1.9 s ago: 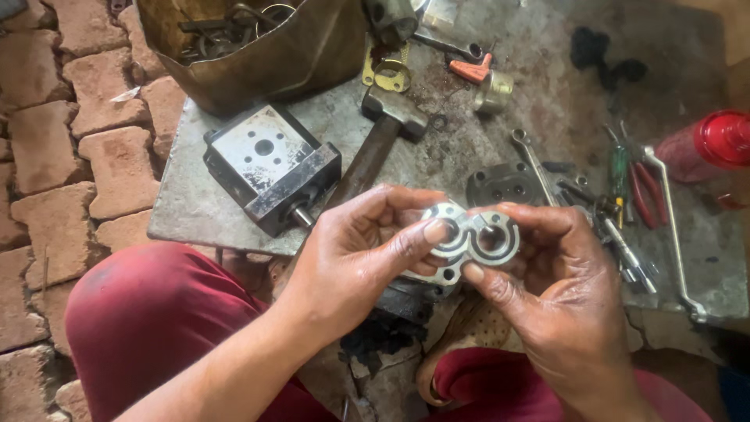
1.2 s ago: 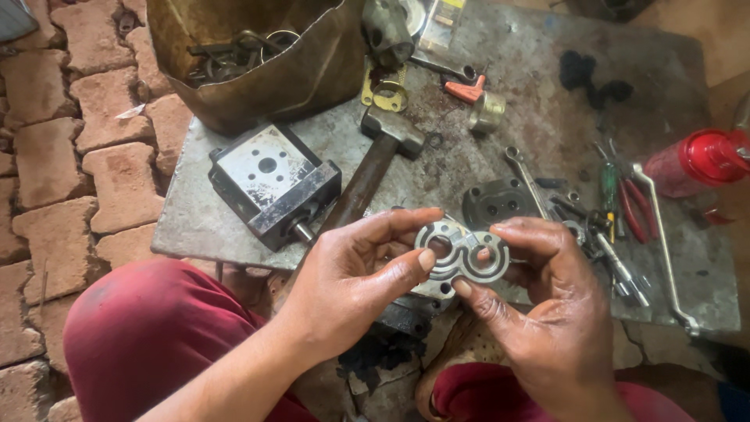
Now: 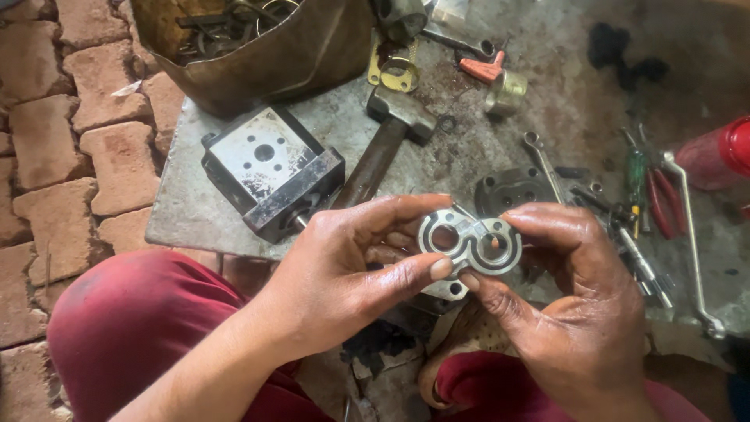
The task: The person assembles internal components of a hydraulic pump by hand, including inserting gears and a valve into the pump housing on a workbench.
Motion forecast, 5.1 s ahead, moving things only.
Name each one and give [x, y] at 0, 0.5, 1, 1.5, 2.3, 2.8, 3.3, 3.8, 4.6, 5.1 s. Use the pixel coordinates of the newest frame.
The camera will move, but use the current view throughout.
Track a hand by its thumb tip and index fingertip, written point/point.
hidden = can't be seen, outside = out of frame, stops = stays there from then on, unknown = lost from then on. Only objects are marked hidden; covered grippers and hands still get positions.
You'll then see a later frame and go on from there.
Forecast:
figure-eight metal bearing block: [470, 241] [449, 245] [392, 219] [435, 264] [372, 204] [369, 213] [399, 234] [426, 225] [422, 235] [420, 247]
metal pump housing with oval cavity: [431, 279] [431, 279] [431, 279] [431, 279] [423, 258] [537, 238] [593, 253] [618, 243] [594, 242] [583, 247]
left hand: [443, 268]/[450, 204] [447, 263]/[454, 217] [408, 231]/[413, 187] [454, 276]/[447, 202] [382, 204]/[381, 149] [374, 214]/[375, 161] [415, 258]/[416, 204] [438, 254]/[449, 218] [417, 256]/[459, 230] [427, 267]/[458, 248]
right hand: [472, 283]/[515, 223] [451, 280]/[489, 229] [533, 265]/[591, 209] [440, 312]/[464, 244] [422, 300]/[446, 194] [503, 278]/[591, 197] [541, 284]/[662, 218] [553, 271]/[686, 208] [537, 276]/[656, 212] [530, 279]/[645, 212]

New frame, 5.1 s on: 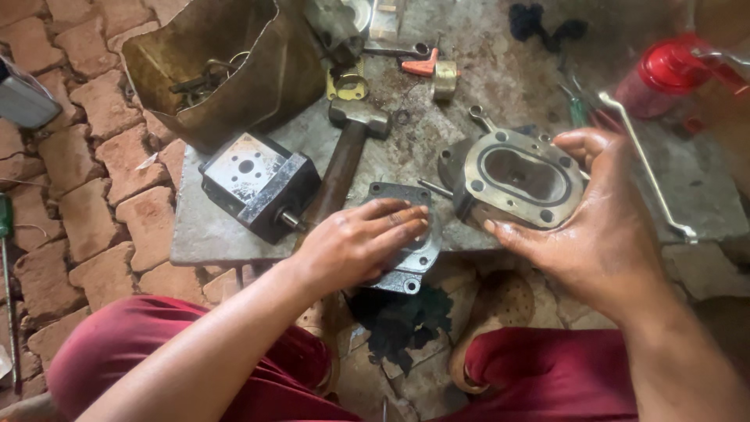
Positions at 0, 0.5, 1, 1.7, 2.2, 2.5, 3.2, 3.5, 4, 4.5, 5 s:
figure-eight metal bearing block: [404, 232] [407, 233] [406, 236] [402, 239] [402, 239] [402, 239] [423, 252] stops
metal pump housing with oval cavity: [520, 183] [521, 184] [513, 188] [495, 171] [249, 155] [256, 161] stops
left hand: [406, 244]/[426, 219] [403, 251]/[421, 227] [412, 261]/[416, 228] [331, 188]/[312, 147] [94, 120]/[65, 99] [124, 116]/[95, 97] [402, 269]/[396, 227] [401, 265]/[399, 222] stops
right hand: [493, 228]/[568, 138] [496, 230]/[570, 141] [491, 235]/[560, 143] [469, 223]/[537, 131] [249, 200]/[266, 110] [274, 200]/[296, 89] [431, 270]/[428, 225] stops

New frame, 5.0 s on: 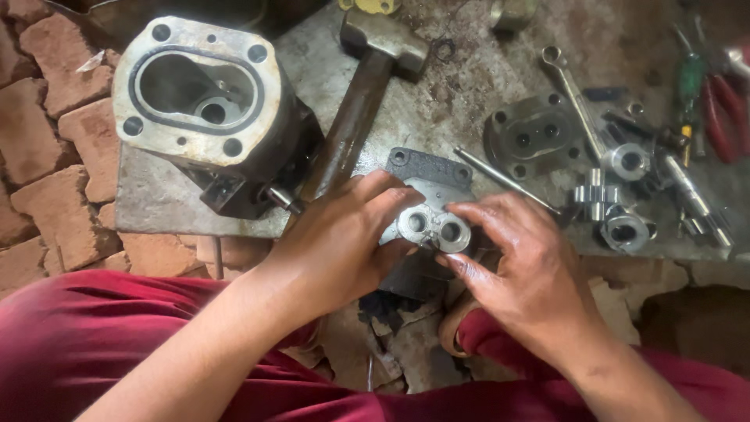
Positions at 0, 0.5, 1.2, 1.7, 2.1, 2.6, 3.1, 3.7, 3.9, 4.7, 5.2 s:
figure-eight metal bearing block: [435, 227] [448, 214] [454, 195] [453, 194] [453, 199] [441, 217] [438, 220] [436, 226] stops
left hand: [408, 248]/[419, 192] [427, 240]/[427, 206] [440, 207]/[422, 200] [439, 211]/[420, 205] [428, 229]/[428, 201] [421, 243]/[426, 194] [421, 248]/[424, 194] [416, 251]/[425, 197] [416, 252]/[426, 197] [420, 252]/[429, 199] [414, 251]/[431, 200]
right hand: [445, 263]/[452, 208] [452, 255]/[453, 201] [483, 214]/[481, 216] [478, 226]/[477, 219] [463, 253]/[467, 202] [448, 257]/[457, 207] [449, 259]/[455, 204] [453, 264]/[455, 208] [452, 260]/[454, 206] [456, 263]/[457, 210] [460, 266]/[458, 204]

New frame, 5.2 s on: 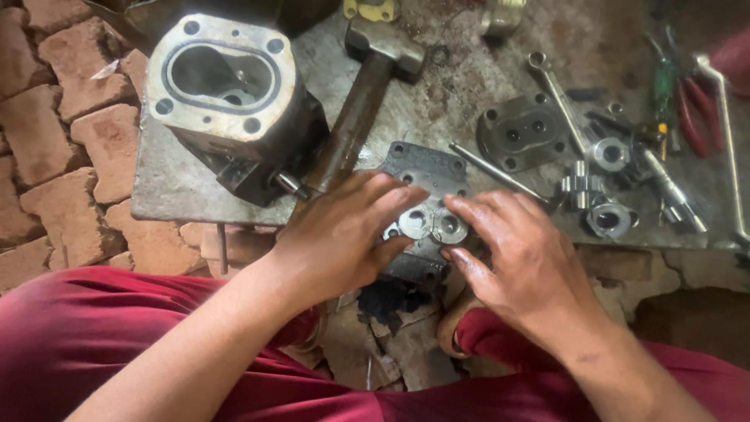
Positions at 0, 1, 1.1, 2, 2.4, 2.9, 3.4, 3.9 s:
figure-eight metal bearing block: [432, 224] [429, 229] [429, 230] [434, 211] [444, 201] [450, 202] stops
left hand: [407, 243]/[423, 194] [403, 255]/[420, 204] [405, 253]/[418, 205] [426, 223]/[425, 192] [423, 190]/[423, 191] [425, 209]/[428, 187] [425, 210]/[426, 191] [427, 223]/[433, 184]
right hand: [451, 258]/[448, 198] [440, 279]/[445, 209] [444, 269]/[446, 206] [464, 227]/[453, 214] [472, 219]/[457, 202] [466, 224]/[458, 207] [458, 224]/[451, 197] [456, 231]/[457, 204]

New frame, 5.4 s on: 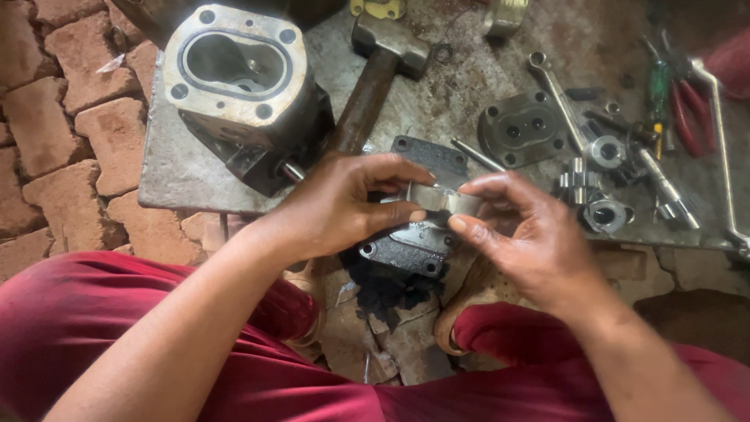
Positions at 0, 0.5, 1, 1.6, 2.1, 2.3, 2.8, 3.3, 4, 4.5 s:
figure-eight metal bearing block: [444, 200] [434, 214] [432, 210] [426, 213] [425, 211] [425, 212] [440, 215] stops
metal pump housing with oval cavity: [236, 73] [236, 73] [236, 73] [236, 73] [236, 73] [236, 73] [236, 73] [260, 85] outside [208, 20]
left hand: [417, 218]/[427, 187] [411, 231]/[419, 204] [410, 238]/[424, 178] [397, 231]/[412, 175] [390, 231]/[408, 174] [394, 228]/[408, 174] [381, 260]/[388, 169] [272, 165]/outside [130, 0]/outside outside
right hand: [454, 230]/[459, 205] [445, 240]/[454, 206] [449, 247]/[454, 199] [447, 248]/[452, 198] [447, 248]/[450, 195] [448, 245]/[450, 195] [460, 231]/[488, 172] [478, 210]/[506, 156] [494, 216]/[517, 160] [499, 224]/[522, 166]

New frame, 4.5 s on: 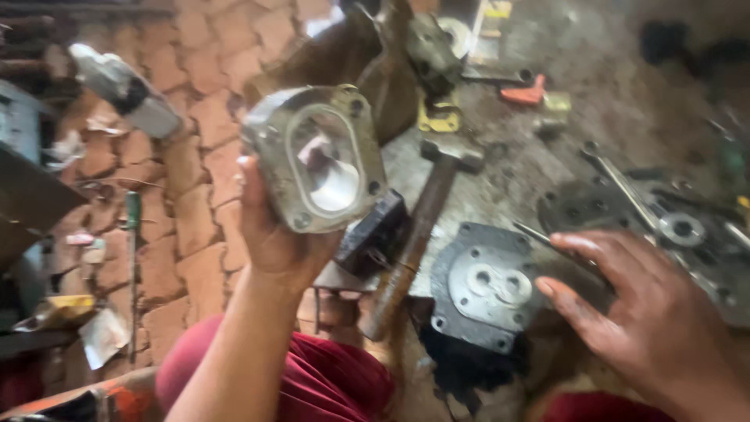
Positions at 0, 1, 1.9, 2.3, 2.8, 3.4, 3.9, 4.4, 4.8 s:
metal pump housing with oval cavity: [316, 158] [479, 242] [604, 251] [533, 273] [508, 288] [501, 283] [503, 287] [502, 286] [500, 282]
left hand: [238, 163]/[301, 131] [455, 252]/[486, 228] [475, 284]/[503, 221] [487, 346]/[459, 200] [488, 347]/[488, 227] [475, 343]/[480, 236] [471, 330]/[483, 239] [472, 338]/[485, 238] [473, 338]/[486, 236]
right hand: [547, 293]/[562, 241] [503, 334]/[540, 208] [692, 238]/[600, 207] [516, 329]/[556, 227] [497, 357]/[536, 244] [492, 324]/[531, 246] [491, 312]/[536, 252] [496, 313]/[540, 251] [488, 310]/[538, 246]

